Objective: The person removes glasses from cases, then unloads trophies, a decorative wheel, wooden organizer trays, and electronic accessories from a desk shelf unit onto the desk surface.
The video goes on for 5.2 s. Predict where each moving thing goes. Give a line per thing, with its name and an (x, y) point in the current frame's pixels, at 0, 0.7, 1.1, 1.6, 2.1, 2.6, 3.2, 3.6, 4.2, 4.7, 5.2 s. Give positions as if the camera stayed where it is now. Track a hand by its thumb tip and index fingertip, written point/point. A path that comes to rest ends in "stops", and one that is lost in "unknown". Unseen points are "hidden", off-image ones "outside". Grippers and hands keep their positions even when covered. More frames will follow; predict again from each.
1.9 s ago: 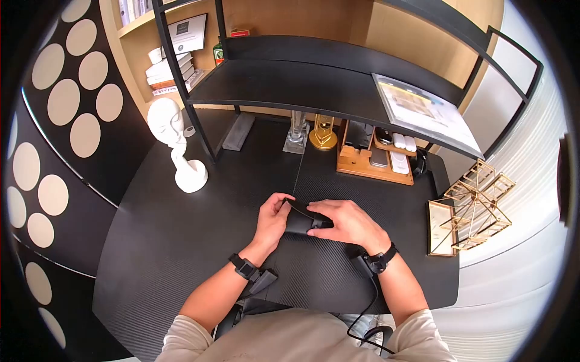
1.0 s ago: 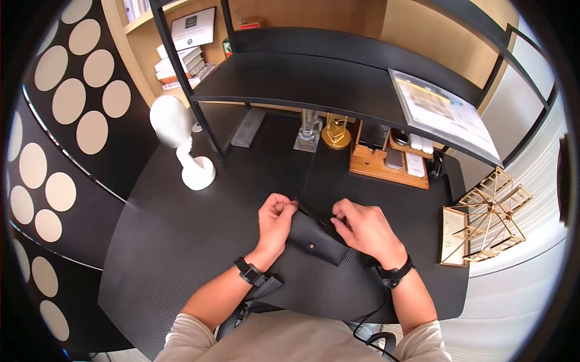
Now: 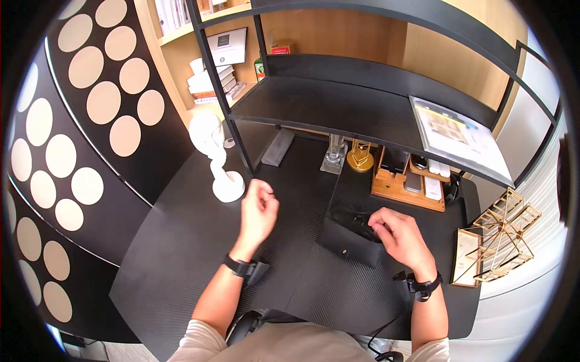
black leather glasses pouch: (351, 237) (333, 237) (259, 199) (263, 213) stops
thin-framed eyeglasses: (355, 220) (378, 206) (366, 229) (331, 226) (284, 212) (243, 198) hidden hidden (259, 202) stops
gray folding glasses case: (277, 148) (277, 148) (277, 148) (277, 148) (277, 148) (277, 148) (277, 148) (286, 145) (301, 167) (354, 228) (352, 235)
left hand: (270, 197)/(269, 192) (322, 259)/(331, 236) (266, 219)/(248, 208) (320, 217)/(322, 202) (253, 197)/(258, 188) (229, 197)/(224, 187) (286, 169)/(276, 152) (276, 154)/(277, 139) (292, 180)/(284, 160) (334, 232)/(330, 195) (336, 245)/(334, 205)
right hand: (376, 227)/(374, 224) (403, 222)/(392, 222) (379, 239)/(382, 232) (347, 253)/(347, 243) (343, 267)/(326, 250) (351, 261)/(341, 244) (359, 248)/(353, 236) (365, 246)/(360, 234) (365, 248)/(360, 232) (362, 258)/(362, 214) (391, 210)/(395, 199)

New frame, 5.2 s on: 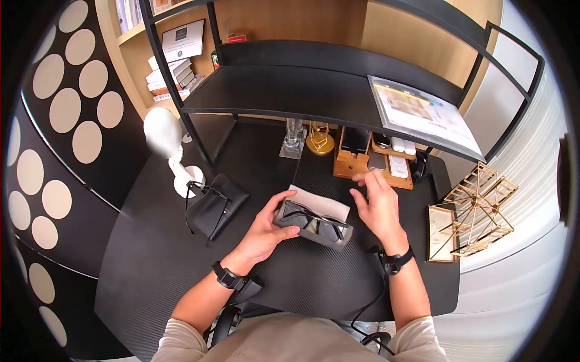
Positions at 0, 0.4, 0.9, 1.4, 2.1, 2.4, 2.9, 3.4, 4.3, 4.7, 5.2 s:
gray folding glasses case: (314, 220) (302, 219) (157, 245) (170, 254) stops
dark-lensed glasses: (314, 222) (313, 210) (319, 196) (315, 204) (288, 214) (249, 229) (160, 244) (158, 238) stops
flat-topped crystal trophy: (292, 139) (292, 139) (292, 139) (292, 139) (292, 139) (292, 139) (292, 139) (292, 139) (293, 145) (249, 203) (229, 239)
left hand: (300, 231)/(294, 191) (290, 239)/(283, 208) (158, 267)/(136, 256) (179, 282)/(155, 270) (269, 213)/(274, 198) (208, 226)/(218, 207) (139, 243)/(142, 233) (142, 238)/(135, 219) (300, 126)/(290, 116) (261, 211)/(250, 191) (234, 247)/(225, 235)
right hand: (354, 190)/(357, 179) (340, 220)/(341, 211) (337, 217)/(343, 210) (336, 219)/(336, 213) (319, 237)/(322, 232) (312, 269)/(279, 260) (321, 242)/(309, 226) (326, 233)/(318, 220) (337, 217)/(328, 212) (330, 219)/(323, 211) (287, 122)/(300, 112)

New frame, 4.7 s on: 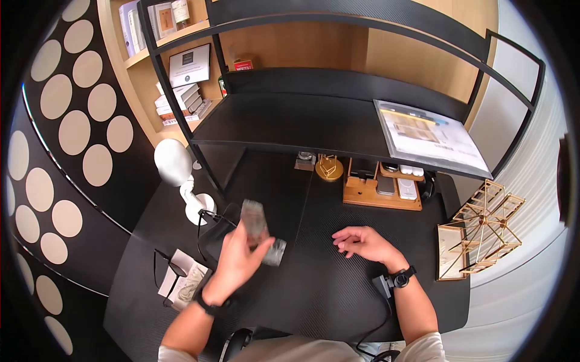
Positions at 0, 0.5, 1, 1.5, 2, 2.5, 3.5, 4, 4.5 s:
flat-topped crystal trophy: (261, 233) (237, 268) stops
hexagonal crystal column trophy: (304, 161) (300, 155) (280, 182) (251, 239) stops
gold ferris wheel ornament with round base: (329, 167) (329, 167) (329, 167) (329, 167) (329, 166) (278, 183) (263, 193) stops
black smartphone: (363, 169) (363, 169) (363, 169) (363, 169) (363, 169) (363, 169) (363, 169) (377, 168) (322, 267)
left hand: (272, 242)/(261, 223) (247, 276)/(238, 265) (247, 275)/(238, 264) (250, 279)/(242, 266) (251, 278)/(241, 268) (250, 279)/(241, 268) (251, 279)/(240, 272) (249, 278)/(239, 267) (238, 283)/(205, 258)
right hand: (341, 245)/(333, 238) (296, 149)/(308, 139) (280, 195)/(287, 185) (257, 257)/(263, 239) (330, 178)/(334, 163) (280, 219)/(285, 208) (363, 160)/(383, 153) (386, 153)/(392, 141) (331, 260)/(332, 254)

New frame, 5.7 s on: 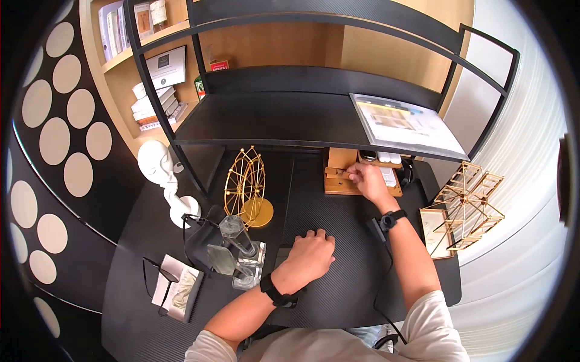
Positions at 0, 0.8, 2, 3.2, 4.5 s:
black smartphone: (285, 261) (287, 294) stops
small notched wooden ledge: (338, 173) (284, 235) stops
rectangular wooden backrest board: (342, 158) (340, 163) (281, 172) stops
smartwatch: (367, 156) hidden hidden (321, 208) (324, 283)
small gray oval gadget: hidden hidden hidden (313, 211) (322, 262)
left hand: (330, 259)/(325, 244) (317, 264)/(313, 239) (323, 265)/(323, 234) (310, 213)/(310, 198) (317, 287)/(321, 272)
right hand: (353, 176)/(349, 172) (348, 157)/(352, 153) (361, 167)/(374, 155) (324, 220)/(322, 201) (329, 270)/(322, 258)

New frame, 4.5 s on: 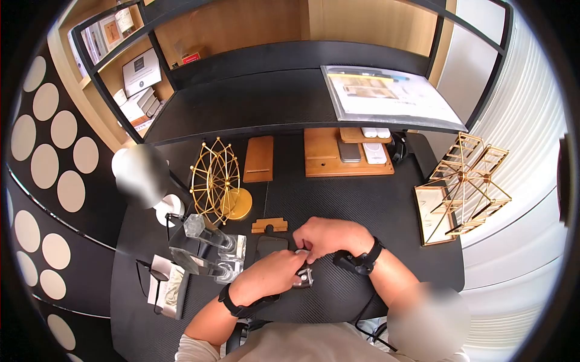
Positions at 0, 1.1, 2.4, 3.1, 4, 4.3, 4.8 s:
small gray oval gadget: (302, 253) hidden (298, 265) stops
white earbud case: (370, 132) (316, 175) (292, 215) (308, 246) (303, 252) stops
wide white earbud case: (383, 132) (383, 132) (383, 132) (383, 132) (370, 135) (303, 206) (293, 208)
white earbud: hidden hidden (305, 201) (322, 236) (315, 236) stops
left hand: (298, 280)/(301, 265) (315, 260)/(313, 223) (292, 218)/(287, 211) (301, 253)/(303, 241) (297, 231)/(301, 217) (291, 223)/(279, 195) (285, 214)/(279, 213)
right hand: (311, 262)/(303, 249) (319, 180)/(317, 173) (310, 207)/(299, 196) (324, 228)/(319, 220) (375, 144)/(374, 132) (311, 201)/(289, 190) (294, 213)/(295, 195)

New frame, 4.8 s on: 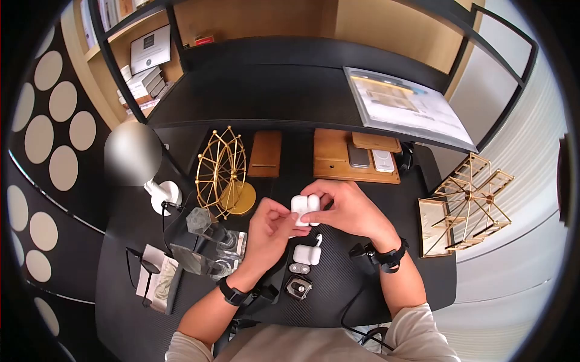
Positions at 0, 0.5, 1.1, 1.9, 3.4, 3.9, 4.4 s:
wide white earbud case: (305, 210) (301, 200) (267, 202) stops
small tin box with dark lining: hidden hidden hidden (299, 210) (308, 216) (322, 213) (319, 208)
silver tin lid: (359, 157) (359, 157) (359, 157) (302, 204) (367, 231) (372, 223) (345, 231)
small round metal ring gadget: hidden hidden hidden hidden (330, 186) (344, 192) (327, 191)
left hand: (295, 215)/(289, 213) (325, 254)/(312, 253) (318, 252)/(305, 250) (292, 213)/(289, 192) (303, 224)/(298, 196) (315, 227)/(312, 208) (310, 223)/(312, 210)
right hand: (306, 216)/(308, 197) (297, 197)/(299, 187) (303, 182)/(302, 163) (313, 223)/(315, 200) (334, 197)/(338, 192) (344, 199)/(349, 193) (326, 198)/(331, 193)

